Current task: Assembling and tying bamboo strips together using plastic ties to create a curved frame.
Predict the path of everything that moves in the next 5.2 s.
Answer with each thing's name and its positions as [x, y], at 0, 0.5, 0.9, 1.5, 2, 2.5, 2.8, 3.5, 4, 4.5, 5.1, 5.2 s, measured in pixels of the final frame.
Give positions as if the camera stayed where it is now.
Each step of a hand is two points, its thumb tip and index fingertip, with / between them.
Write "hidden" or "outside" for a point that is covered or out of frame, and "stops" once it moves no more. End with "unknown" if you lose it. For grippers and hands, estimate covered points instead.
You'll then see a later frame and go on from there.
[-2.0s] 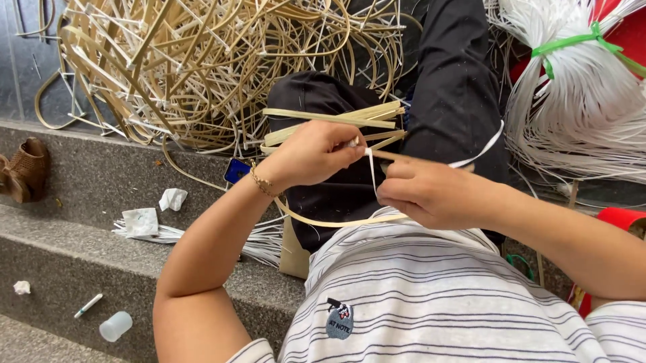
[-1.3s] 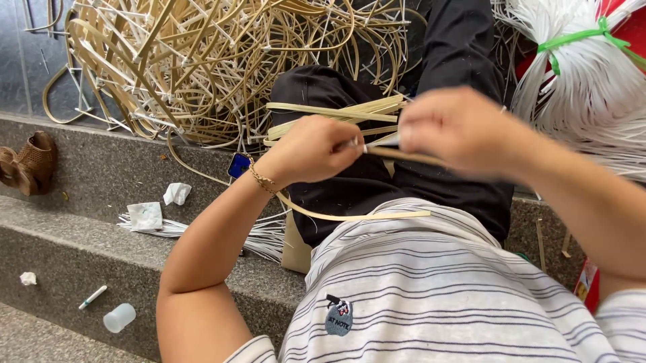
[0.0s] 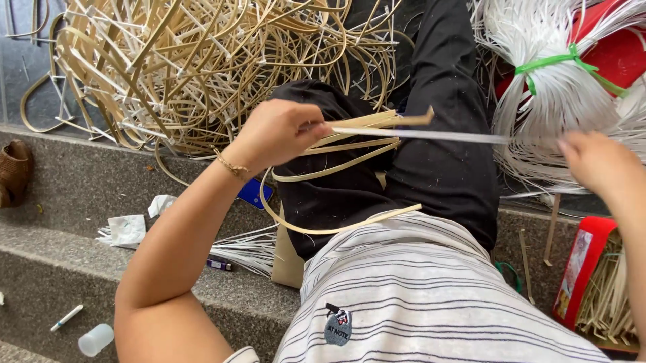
curved bamboo frame with crossbar: [303, 230] [365, 216] [316, 224] [317, 223] [317, 222] [320, 219] [320, 217] [343, 216] [382, 211] [357, 213] [325, 219] [320, 221]
white plastic tie: [444, 136] [363, 195] [367, 193] [385, 163] [384, 156] [388, 178] [385, 161] [454, 131] [379, 197] [384, 161] [387, 163] [383, 187]
left hand: [332, 134]/[311, 136] [351, 205]/[338, 199] [356, 176]/[350, 174] [363, 177]/[354, 175] [364, 167]/[355, 164] [369, 172]/[357, 169] [370, 185]/[365, 181] [359, 198]/[348, 191] [374, 208]/[371, 198] [369, 188]/[364, 183] [362, 160]/[353, 167] [365, 166]/[358, 171]
right hand: [546, 154]/[545, 150] [366, 187]/[367, 202] [371, 203]/[368, 211] [398, 159]/[398, 164] [392, 162]/[403, 166] [401, 185]/[394, 187] [392, 161]/[390, 173] [556, 98]/[542, 88] [383, 180]/[384, 187] [395, 157]/[390, 161] [404, 178]/[397, 172] [399, 208]/[389, 205]

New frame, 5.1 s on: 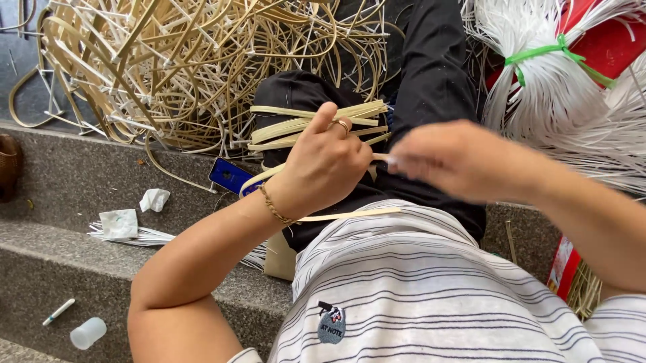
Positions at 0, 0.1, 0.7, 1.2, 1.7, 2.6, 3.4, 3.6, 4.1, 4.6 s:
curved bamboo frame with crossbar: [323, 217] [318, 219] [321, 217] [321, 218] [318, 218] [275, 171] [306, 221] [306, 223] [267, 162] [266, 164]
white plastic tie: [386, 158] [381, 183] [379, 179] [388, 169] [391, 155] [387, 171] [376, 183] stops
left hand: [359, 156]/[351, 163] [363, 162]/[355, 167] [376, 185]/[366, 184] [379, 185]/[362, 184] [379, 183]/[367, 182] [371, 190]/[354, 191] [372, 166]/[360, 166] [374, 165]/[371, 163] [367, 191]/[364, 186] [375, 186]/[370, 181]
right hand: [403, 173]/[396, 167] [398, 204]/[387, 201] [389, 185]/[379, 188] [393, 172]/[389, 176] [399, 159]/[398, 161] [396, 169]/[403, 178] [381, 210]/[374, 221] [380, 203]/[379, 213] [385, 181]/[388, 201] [386, 187]/[381, 195]

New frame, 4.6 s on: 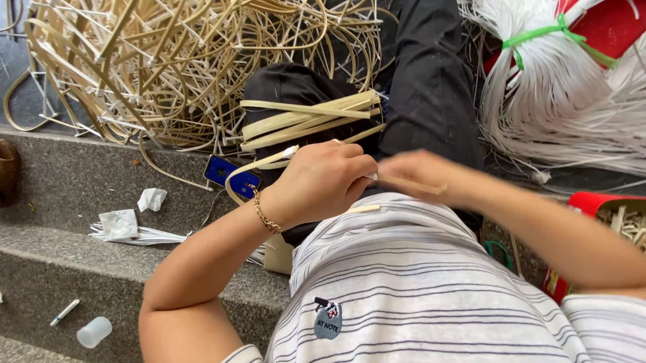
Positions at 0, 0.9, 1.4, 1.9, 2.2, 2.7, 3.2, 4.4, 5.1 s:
curved bamboo frame with crossbar: [257, 164] [262, 161] [259, 161] [252, 161] [256, 158] [250, 158] [252, 154] [249, 155] [243, 150]
white plastic tie: [373, 176] [384, 169] [379, 176] [380, 176] [390, 157] [385, 176] [379, 184] [378, 182] [388, 167]
left hand: [370, 181]/[365, 177] [376, 186]/[366, 183] [374, 197]/[365, 187] [372, 170]/[363, 168] stops
right hand: [382, 181]/[378, 190] [390, 175]/[388, 179] [387, 174]/[379, 179] [397, 204]/[393, 209] [403, 159]/[399, 165] [409, 188]/[394, 191] [395, 201]/[387, 200] [392, 199]/[382, 203] [400, 177]/[396, 177]

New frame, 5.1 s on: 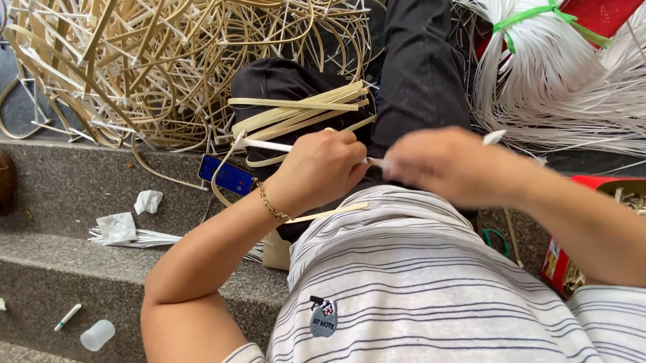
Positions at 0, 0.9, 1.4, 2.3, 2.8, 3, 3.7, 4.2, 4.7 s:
curved bamboo frame with crossbar: [232, 151] [230, 154] [234, 154] [243, 223] [230, 234] [257, 218] [299, 215] [298, 214] [282, 221]
white plastic tie: [382, 163] [377, 173] [390, 172] [340, 45] [195, 14] [246, 40] [288, 58] [268, 59] [261, 100]
left hand: [367, 169]/[354, 168] [369, 161]/[362, 159] [379, 189]/[368, 184] [309, 88]/[310, 83] [234, 42]/[238, 38] [291, 83]/[298, 88] [315, 113]/[330, 96] [321, 117]/[334, 96] [312, 140]/[314, 130]
right hand: [394, 173]/[390, 173] [389, 191]/[384, 193] [389, 159]/[401, 173] [355, 159]/[339, 150] [348, 204]/[329, 206] [357, 136]/[337, 120] [349, 136]/[330, 108] [347, 135]/[329, 113] [336, 136]/[321, 107]

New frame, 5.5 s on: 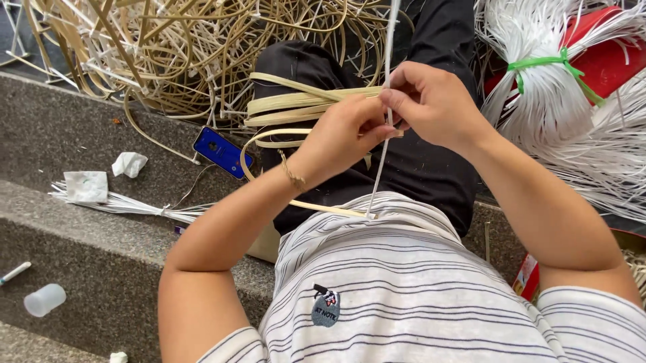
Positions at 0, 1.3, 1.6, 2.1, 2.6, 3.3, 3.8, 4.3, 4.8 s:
curved bamboo frame with crossbar: [293, 202] [249, 175] [248, 173] [246, 172] [250, 167] [249, 166] [240, 168] [239, 173] [248, 169]
white plastic tie: [389, 71] [401, 83] [442, 131] [419, 173] [405, 74] [393, 132] [380, 118] [390, 138] [388, 127]
left hand: [393, 135]/[378, 131] [381, 145]/[385, 141] [385, 137]/[388, 129] [390, 139]/[385, 133] [389, 152]/[391, 148] [394, 149]/[387, 144] [391, 148]/[384, 145] [389, 151]/[380, 144] [385, 150]/[381, 143]
right hand: [384, 92]/[389, 93] [393, 108]/[390, 122] [412, 155]/[408, 146] [422, 160]/[405, 152] [401, 113]/[403, 120] [405, 129]/[385, 144] [398, 128]/[395, 114] [402, 143]/[402, 123] [392, 123]/[392, 121]

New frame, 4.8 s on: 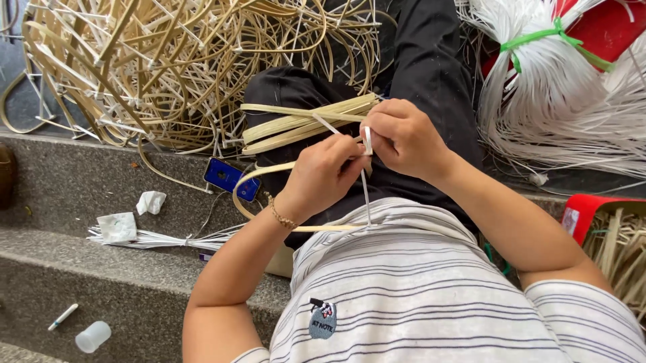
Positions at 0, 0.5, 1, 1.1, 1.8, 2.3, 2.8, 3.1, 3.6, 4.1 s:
curved bamboo frame with crossbar: [237, 200] [252, 191] [244, 207] [243, 199] [461, 46] [485, 77] [485, 89] [498, 90] [537, 108] [566, 136]
white plastic tie: [365, 136] [362, 122] [355, 182] [373, 170] outside [371, 67] [399, 75] [412, 80] [457, 91] [511, 117]
green-handled scissors: [493, 255] [493, 255] [493, 255] [493, 255] [493, 255] [493, 255] [493, 255] [493, 255] [508, 230] [513, 253]
short bamboo stick: [512, 233] [512, 233] [512, 233] [512, 233] [512, 233] [512, 233] [532, 213] [537, 209] [569, 227] [569, 227]
left hand: [366, 160]/[360, 153] [359, 152]/[369, 139] [353, 148]/[365, 135] [351, 141]/[360, 125] [336, 14]/[333, 3] [336, 72]/[329, 67] [339, 81]/[331, 77] [348, 86]/[343, 79] [389, 99]/[389, 89] [447, 122]/[452, 117]
right hand: [369, 132]/[368, 130] [376, 142]/[356, 123] [370, 212]/[374, 211] [437, 187]/[433, 182] [474, 239]/[495, 216] [499, 243]/[517, 233] [514, 239]/[520, 245] [504, 233]/[512, 234] [484, 250]/[515, 231] [481, 267]/[518, 248]

